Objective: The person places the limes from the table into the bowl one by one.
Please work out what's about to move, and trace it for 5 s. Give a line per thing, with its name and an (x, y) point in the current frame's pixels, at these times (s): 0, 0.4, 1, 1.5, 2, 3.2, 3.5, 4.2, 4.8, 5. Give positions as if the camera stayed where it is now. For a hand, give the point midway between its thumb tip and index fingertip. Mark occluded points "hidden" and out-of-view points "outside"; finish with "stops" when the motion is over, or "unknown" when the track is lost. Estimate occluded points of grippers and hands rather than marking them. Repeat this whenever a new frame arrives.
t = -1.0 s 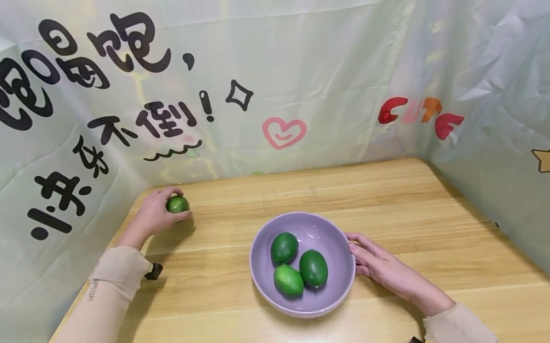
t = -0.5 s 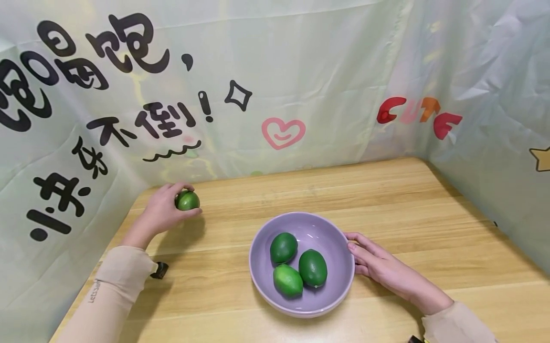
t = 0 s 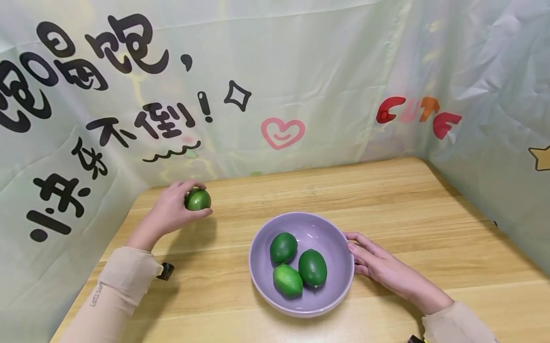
glossy green lime: (198, 200) (206, 200) (223, 200) (239, 202) (262, 206) (298, 222) (304, 226) (309, 234) (308, 238) (308, 239)
left hand: (212, 201) (221, 201) (238, 202) (255, 203) (279, 209) (314, 227) (320, 231) (326, 239) stops

